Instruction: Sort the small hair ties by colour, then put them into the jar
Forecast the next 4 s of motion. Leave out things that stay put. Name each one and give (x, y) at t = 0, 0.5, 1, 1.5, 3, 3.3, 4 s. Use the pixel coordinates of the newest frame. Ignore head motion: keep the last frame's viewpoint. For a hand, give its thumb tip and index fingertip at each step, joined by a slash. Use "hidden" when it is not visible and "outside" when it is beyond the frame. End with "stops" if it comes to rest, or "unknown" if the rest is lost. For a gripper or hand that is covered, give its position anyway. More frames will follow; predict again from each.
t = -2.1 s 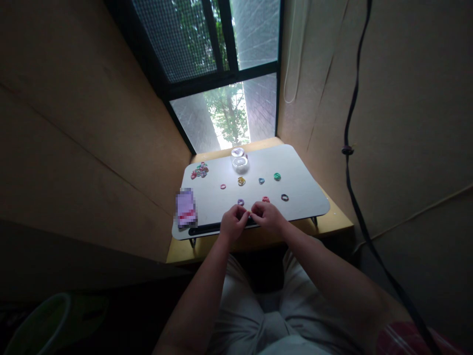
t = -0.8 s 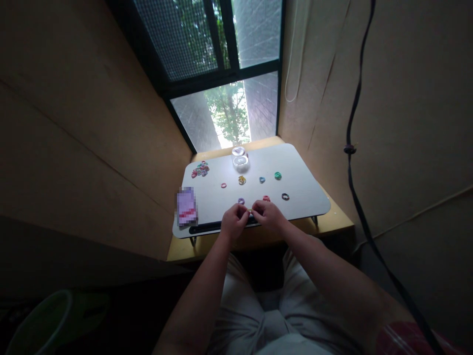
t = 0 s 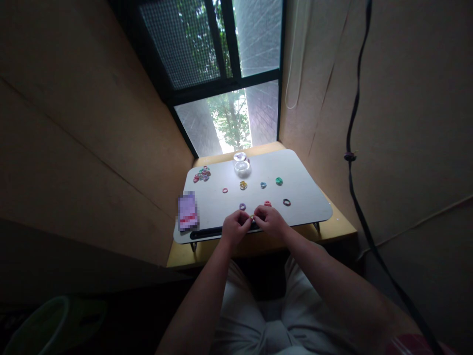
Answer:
yellow hair tie: (252, 217) (252, 218) (250, 217) (242, 183) stops
left hand: (251, 219)/(248, 221) (251, 221)/(248, 224) (249, 217)/(246, 221) (241, 182)/(239, 182) (206, 178)/(208, 175) (193, 187)/(194, 183) (199, 181)/(195, 181)

